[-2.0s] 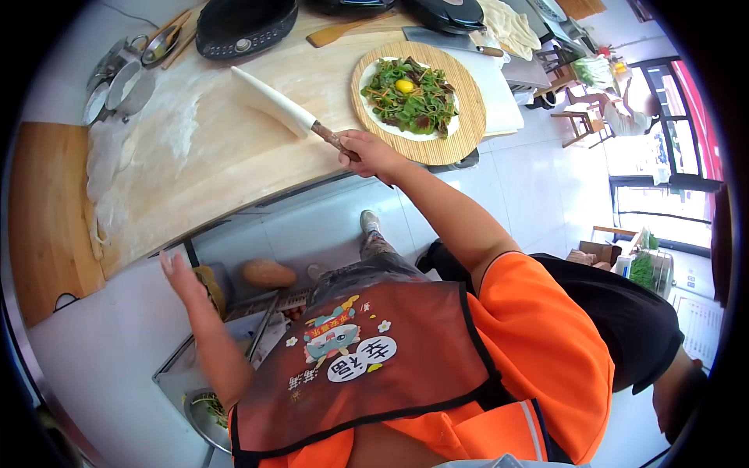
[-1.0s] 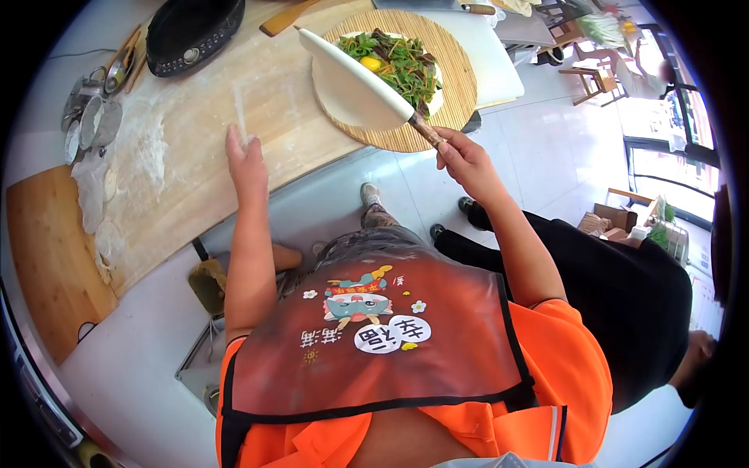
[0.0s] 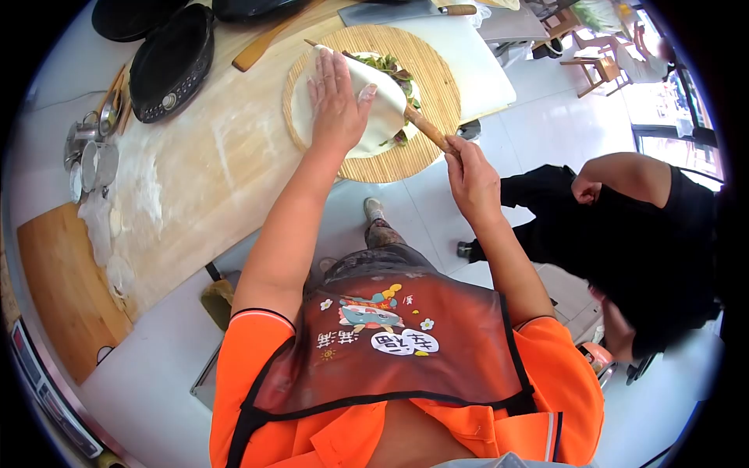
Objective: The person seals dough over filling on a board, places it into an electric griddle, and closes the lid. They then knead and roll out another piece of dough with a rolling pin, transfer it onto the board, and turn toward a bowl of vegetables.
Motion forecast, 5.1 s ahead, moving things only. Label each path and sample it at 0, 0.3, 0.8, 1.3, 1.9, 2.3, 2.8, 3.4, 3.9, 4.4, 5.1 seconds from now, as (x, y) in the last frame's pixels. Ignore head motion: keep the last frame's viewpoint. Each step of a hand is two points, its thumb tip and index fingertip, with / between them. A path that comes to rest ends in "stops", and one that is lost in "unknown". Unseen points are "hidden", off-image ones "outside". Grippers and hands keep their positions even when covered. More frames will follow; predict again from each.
wooden rolling pin: (396, 101) (402, 95) (407, 91) (414, 83) (419, 84) stops
round white dough sheet covering the filled flatbread: (353, 108) (361, 98) (360, 96) (359, 100) (367, 96) (363, 100) (361, 98) (362, 98) (361, 93) (361, 93) (354, 90)
left hand: (375, 88)/(336, 53) (388, 87)/(354, 52) (391, 88)/(374, 56) (403, 97)/(397, 66) (404, 141)/(407, 127) (393, 137)/(395, 128) (398, 141)/(400, 135) (398, 146)/(400, 139) (390, 125)/(401, 100) (397, 129)/(413, 101) (402, 119)/(411, 88)
right hand: (449, 158)/(452, 141) (462, 147)/(462, 127) (463, 133)/(464, 115) (460, 122)/(460, 103) (452, 120)/(458, 109) (408, 138)/(413, 137) (408, 119)/(408, 130) (405, 131)/(399, 143) (407, 118)/(412, 126) (413, 109)/(418, 120) (409, 100)/(417, 82)

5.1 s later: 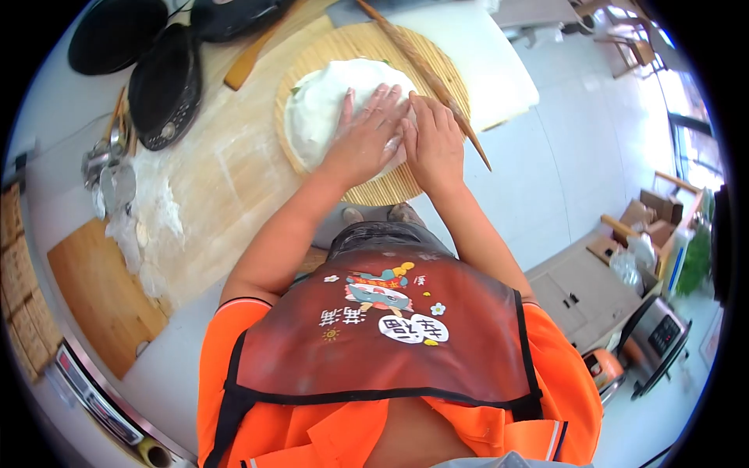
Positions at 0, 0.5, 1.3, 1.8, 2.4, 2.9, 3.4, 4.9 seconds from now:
wooden rolling pin: (431, 77) (431, 77) (431, 77) (431, 77) (431, 77) (432, 73) (445, 85) (445, 85)
round white dough sheet covering the filled flatbread: (343, 115) (345, 124) (339, 123) (344, 123) (351, 121) (353, 120) (358, 122) (351, 115)
left hand: (401, 140)/(409, 104) (321, 119)/(305, 97) (304, 92)/(297, 90) (290, 90)/(285, 82) (340, 95)/(329, 63) (376, 97)/(367, 65) (374, 93)/(366, 60) (403, 146)/(407, 128)
right hand: (405, 123)/(413, 100) (332, 75)/(335, 58) (318, 68)/(316, 64) (321, 67)/(326, 63) (382, 57)/(382, 53) (450, 97)/(453, 94) (384, 71)/(390, 62) (450, 121)/(443, 102)

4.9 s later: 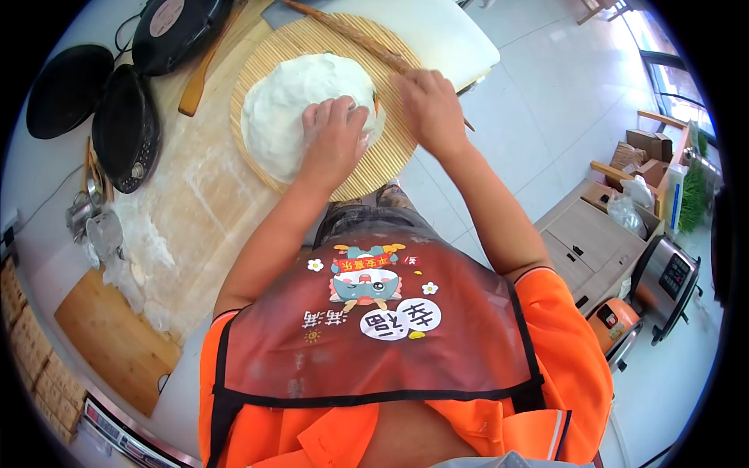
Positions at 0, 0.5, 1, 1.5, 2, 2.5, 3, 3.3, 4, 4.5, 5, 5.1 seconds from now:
wooden rolling pin: (391, 58) (391, 58) (391, 58) (391, 58) (363, 70) (354, 53) (347, 46) (349, 44) (353, 43) (355, 45) (339, 37) (340, 32)
round white dough sheet covering the filled flatbread: (304, 115) (309, 114) (308, 114) (309, 116) (284, 114) (279, 111) (282, 115) (279, 115) (267, 119) (277, 116) stops
round bamboo board: (326, 106) (326, 106) (326, 106) (326, 106) (326, 106) (309, 107) (308, 106) (310, 106) (309, 105) (314, 100) (304, 102) (305, 99)
left hand: (364, 133)/(364, 114) (357, 121)/(362, 113) (368, 154)/(368, 118) (381, 163)/(379, 120) (364, 138)/(353, 98) (353, 97)/(337, 68) (297, 73)/(281, 53) (272, 69)/(260, 48) (215, 96)/(212, 76) (255, 166)/(231, 144) (292, 189)/(263, 167) (285, 187)/(256, 170)
right hand: (406, 98)/(394, 80) (392, 127)/(383, 109) (413, 129)/(403, 119) (405, 146)/(413, 158) (386, 142)/(396, 128) (374, 85)/(377, 62) (373, 85)/(376, 59) (375, 85)/(377, 59) (373, 83)/(375, 58) (375, 84)/(379, 60) (356, 76)/(354, 52) (359, 67)/(354, 43)

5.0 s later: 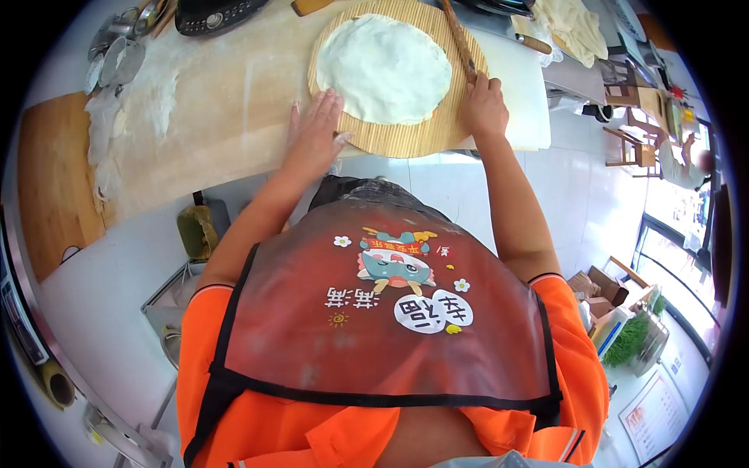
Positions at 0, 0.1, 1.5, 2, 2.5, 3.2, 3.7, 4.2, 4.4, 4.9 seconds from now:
round white dough sheet covering the filled flatbread: (384, 69) (384, 69) (384, 69) (253, 95) (250, 94) (257, 92) (252, 93) (258, 91) stops
round bamboo board: (399, 77) (399, 76) (273, 94) stops
left hand: (345, 132)/(337, 97) (338, 127)/(327, 95) (212, 165)/(202, 142) (234, 163)/(225, 141) (239, 170)/(233, 143) (288, 164)/(276, 132) (243, 151)/(225, 122) (210, 103)/(198, 79) (223, 85)/(214, 63) (233, 74)/(226, 52)
right hand: (463, 88)/(473, 73) (468, 85)/(477, 68) (332, 89)/(333, 62) (263, 183)/(249, 151) (254, 184)/(238, 150) (301, 147)/(296, 116) (299, 82)/(294, 54) (258, 53)/(254, 39) (229, 60)/(224, 47) (244, 55)/(236, 43)

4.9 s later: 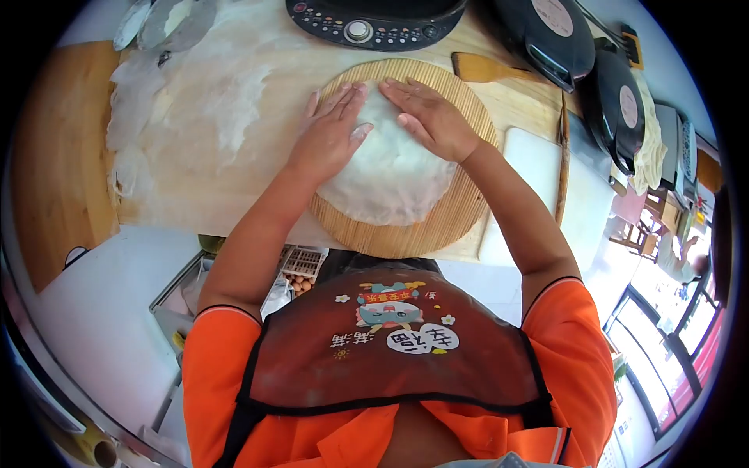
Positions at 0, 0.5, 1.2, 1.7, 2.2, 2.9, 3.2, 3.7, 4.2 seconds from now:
left hand: (366, 124)/(363, 87) (384, 118)/(387, 86) (315, 102)/(318, 70) (328, 161)/(320, 121) (325, 127)/(322, 91) (343, 254)/(344, 218) (361, 258)/(368, 227) (342, 131)/(345, 98) (362, 99)/(365, 82)
right hand: (399, 117)/(384, 85) (437, 155)/(434, 112) (412, 120)/(403, 85) (433, 173)/(435, 130) (449, 180)/(457, 138) (392, 252)/(403, 216) (377, 260)/(387, 226) (431, 175)/(443, 138) (429, 121)/(432, 94)

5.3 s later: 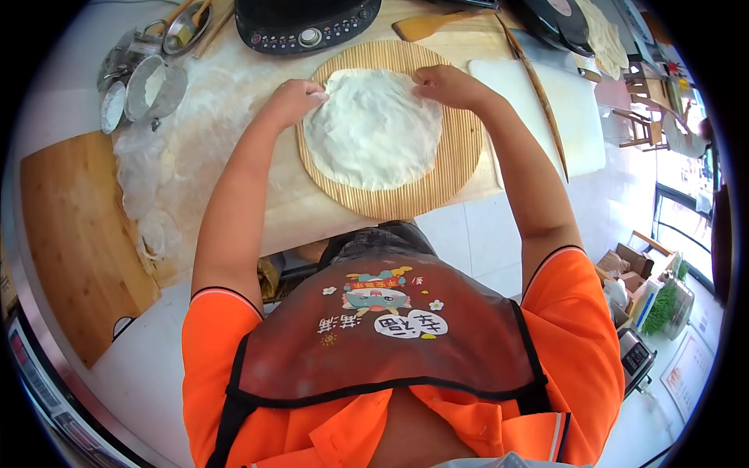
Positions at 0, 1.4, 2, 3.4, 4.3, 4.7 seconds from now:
round white dough sheet covering the filled flatbread: (373, 129) (370, 135) (372, 130) outside outside outside
round bamboo board: (390, 129) (390, 129) (396, 129) (335, 3) (368, 12) (457, 128)
left hand: (328, 100)/(319, 95) (325, 150)/(328, 149) (304, 156)/(305, 151) (236, 45)/(247, 39) (248, 64)/(268, 51) (261, 94)/(272, 75)
right hand: (413, 94)/(418, 91) (423, 160)/(433, 165) (465, 161)/(474, 160) outside outside/(464, 0) (547, 192)/(536, 168)

